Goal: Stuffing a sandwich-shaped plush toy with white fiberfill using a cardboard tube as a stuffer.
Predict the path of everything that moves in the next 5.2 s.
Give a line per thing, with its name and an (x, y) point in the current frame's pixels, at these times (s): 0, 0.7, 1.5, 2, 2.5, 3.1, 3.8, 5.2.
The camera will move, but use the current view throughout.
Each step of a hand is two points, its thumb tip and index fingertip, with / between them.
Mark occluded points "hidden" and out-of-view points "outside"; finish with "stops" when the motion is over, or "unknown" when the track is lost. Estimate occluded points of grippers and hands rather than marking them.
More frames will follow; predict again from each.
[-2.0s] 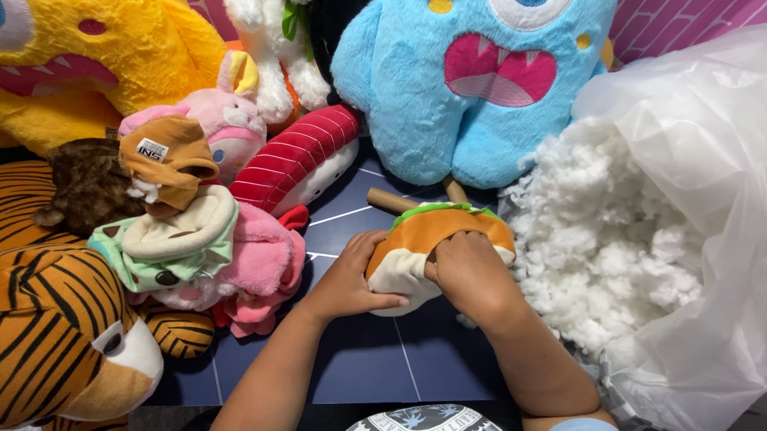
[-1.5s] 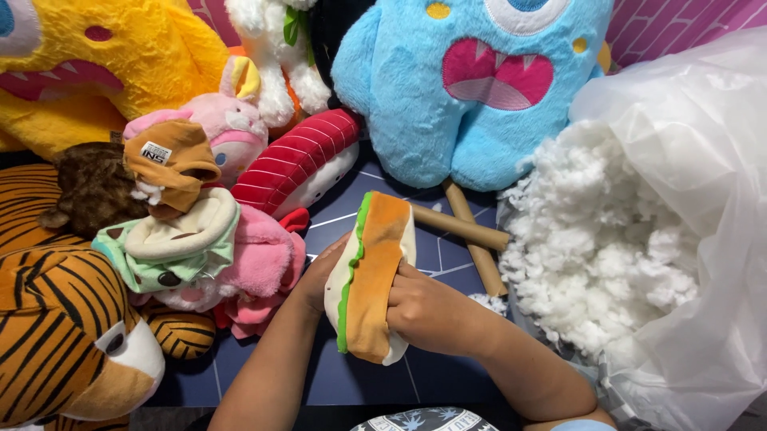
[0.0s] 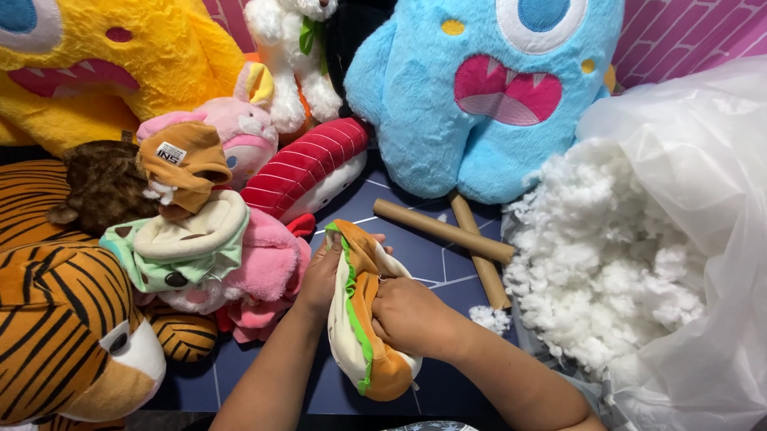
sandwich-shaped plush toy: (362, 311) (367, 309) (378, 275) (367, 281) (362, 271) (362, 274) (392, 277) (366, 268)
left hand: (341, 240)/(368, 241) (339, 220)/(351, 242) (351, 228)/(362, 217) (332, 227)/(345, 220) (334, 226)/(338, 209) (329, 230)/(336, 214) (349, 230)/(358, 212) (328, 223)/(346, 218)
right hand: (376, 291)/(383, 295) (378, 309)/(389, 312) (381, 331)/(373, 284) (357, 325)/(393, 322) (357, 316)/(360, 279) (355, 296)/(361, 285) (370, 288)/(383, 258) (472, 250)/(466, 216)

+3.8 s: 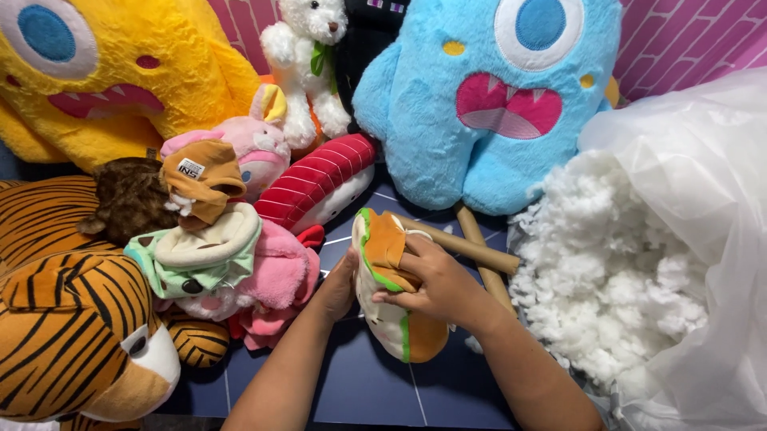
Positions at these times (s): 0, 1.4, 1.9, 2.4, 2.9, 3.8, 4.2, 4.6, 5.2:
sandwich-shaped plush toy: (395, 287) (371, 279) (370, 281) (372, 282) (380, 293) (393, 304) (413, 314) (397, 296) (393, 299)
cardboard tube: (459, 245) (438, 237) (465, 216) (536, 218) (518, 276) (455, 282) (518, 259) (472, 274) (433, 289)
left hand: (355, 242)/(363, 224) (335, 235)/(352, 230) (335, 238)/(350, 231) (336, 237)/(351, 229) (348, 250)/(362, 241) (375, 250)/(385, 270) (407, 265)/(415, 277) (374, 255)/(387, 262) (375, 269)/(385, 269)
right hand: (372, 297)/(386, 268) (477, 261)/(470, 228) (483, 222)/(486, 203) (594, 188)/(599, 165) (645, 270)/(637, 239) (465, 280)/(473, 252) (590, 237)/(590, 207) (549, 273)/(556, 239) (442, 273)/(446, 252)

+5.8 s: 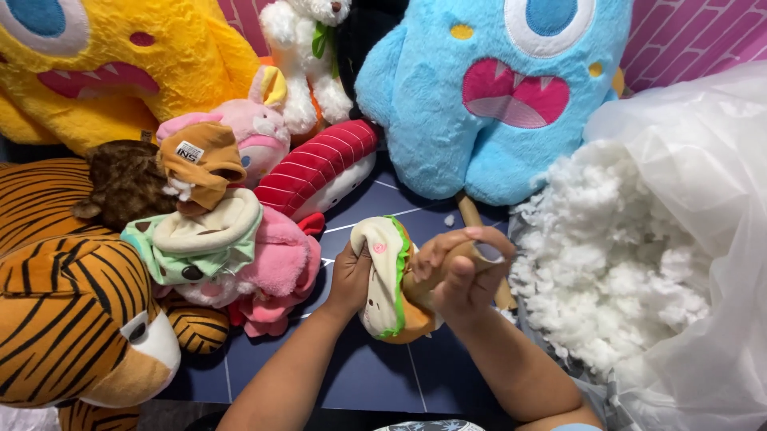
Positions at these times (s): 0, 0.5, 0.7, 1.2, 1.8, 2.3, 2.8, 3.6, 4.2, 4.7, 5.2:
cardboard tube: (449, 268) (456, 273) (535, 302) (533, 289) (518, 286) (540, 295) (550, 302) (466, 257) (496, 279) (492, 267) (480, 243)
left hand: (371, 243)/(380, 235) (367, 243)/(381, 252) (369, 243)/(383, 253) (373, 249)/(383, 244) (371, 247)/(381, 241) (375, 249)/(384, 246) (371, 243)/(382, 255) (360, 236)/(375, 244) (365, 240)/(377, 248) stops
right hand: (462, 265)/(469, 241) (471, 274)/(478, 243) (641, 332)/(649, 280) (633, 306)/(627, 262) (591, 298)/(591, 261) (646, 336)/(649, 287) (670, 328)/(678, 275) (473, 244)/(486, 219) (487, 257)/(518, 256) (476, 245)/(510, 246) (468, 217)/(486, 215)

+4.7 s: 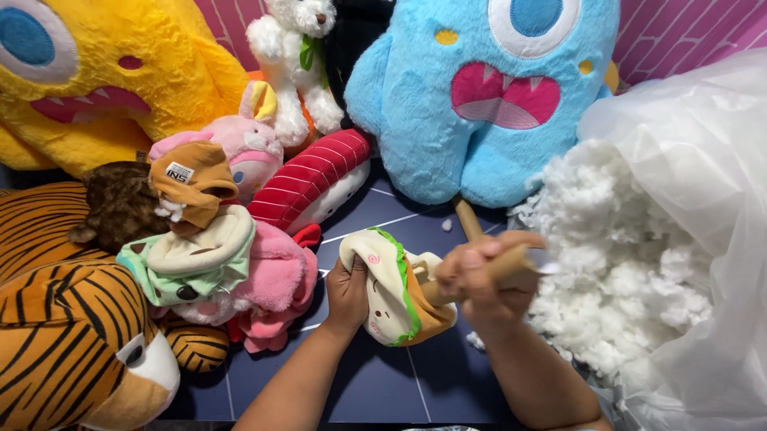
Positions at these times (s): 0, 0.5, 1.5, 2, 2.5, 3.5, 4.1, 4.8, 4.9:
sandwich-shaped plush toy: (393, 287) (394, 285) (406, 266) (408, 265) (411, 269) (409, 272) (402, 276) (407, 272) (407, 271)
cardboard tube: (479, 275) (467, 251) (521, 244) (523, 260) (520, 264) (479, 254) (460, 239) (517, 263) (497, 260)
left hand: (356, 251)/(370, 262) (361, 247)/(373, 257) (392, 311)/(383, 235) (404, 303)/(387, 239) (406, 310)/(388, 244) stops
right hand: (463, 253)/(497, 253) (454, 225)/(472, 222) (545, 209)/(559, 216) (547, 228)/(570, 234) (533, 234)/(554, 243) (464, 231)/(480, 232) (441, 220)/(454, 222) (531, 236)/(555, 242) (498, 234)/(518, 241)

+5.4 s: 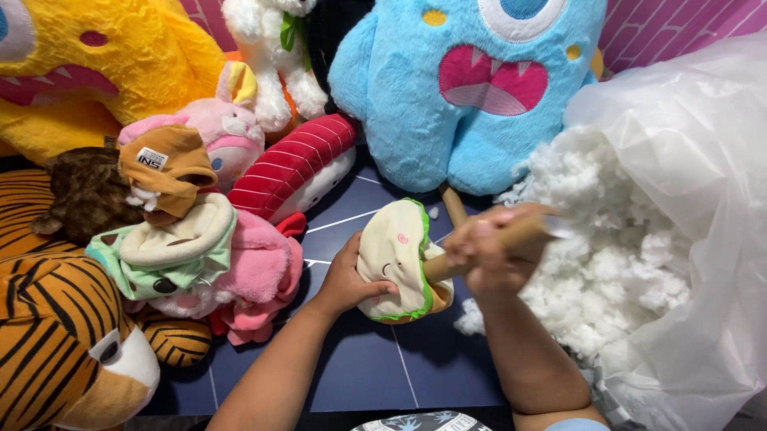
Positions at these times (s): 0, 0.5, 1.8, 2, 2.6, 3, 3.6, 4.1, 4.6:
sandwich-shaped plush toy: (401, 261) (400, 260) (398, 263) (398, 263) (386, 262) (396, 263) (373, 256) (356, 247) (358, 249)
cardboard tube: hidden (484, 241) hidden (462, 233) (463, 230) hidden (536, 214) (396, 201) (346, 195)
left hand: (398, 294)/(378, 236) (398, 293)/(378, 236) (399, 290)/(377, 239) (398, 290)/(376, 240) (389, 274)/(367, 228) (391, 271)/(376, 236) (332, 228)/(347, 218) (309, 217)/(339, 210) (317, 216)/(342, 209)
right hand: (482, 221)/(504, 221) (521, 216)/(540, 219) (473, 214)/(496, 212) (494, 222)/(517, 224) (433, 216)/(448, 220) (455, 222)/(474, 220) (595, 200)/(605, 176) (422, 221)/(418, 214) (430, 219)/(421, 208)

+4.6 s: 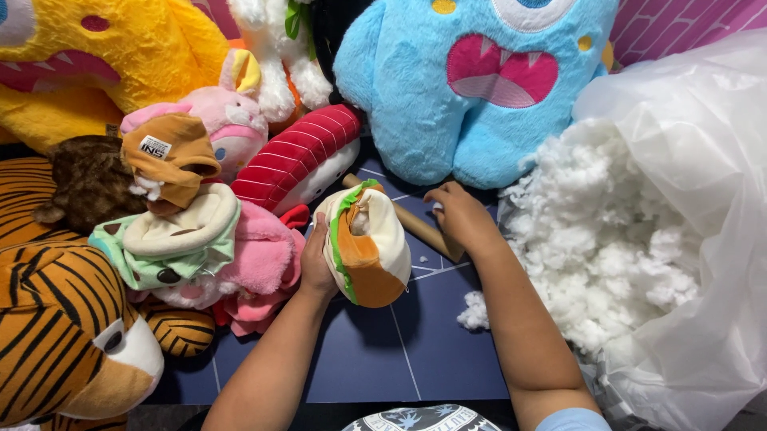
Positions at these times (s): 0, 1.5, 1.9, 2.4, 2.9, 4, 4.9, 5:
sandwich-shaped plush toy: (364, 243) (396, 270) (403, 265) (400, 260) (391, 263) (375, 259) stops
small clump of white fiberfill: (475, 310) (475, 310) (475, 310) (475, 310) (475, 310) (460, 302) hidden hidden
left hand: (323, 210)/(348, 202) (374, 228)/(386, 228) (384, 247)/(392, 238) (370, 225)/(392, 248) (369, 224)/(379, 243) (340, 211)/(365, 224) (338, 218)/(362, 223) (342, 219)/(364, 222)
right hand: (436, 214)/(427, 202) (416, 263)/(406, 244) (417, 227)/(398, 214) (404, 230)/(396, 225) (391, 253)/(393, 256) (470, 313)/(458, 294) (366, 241)/(332, 235) (373, 231)/(352, 224)

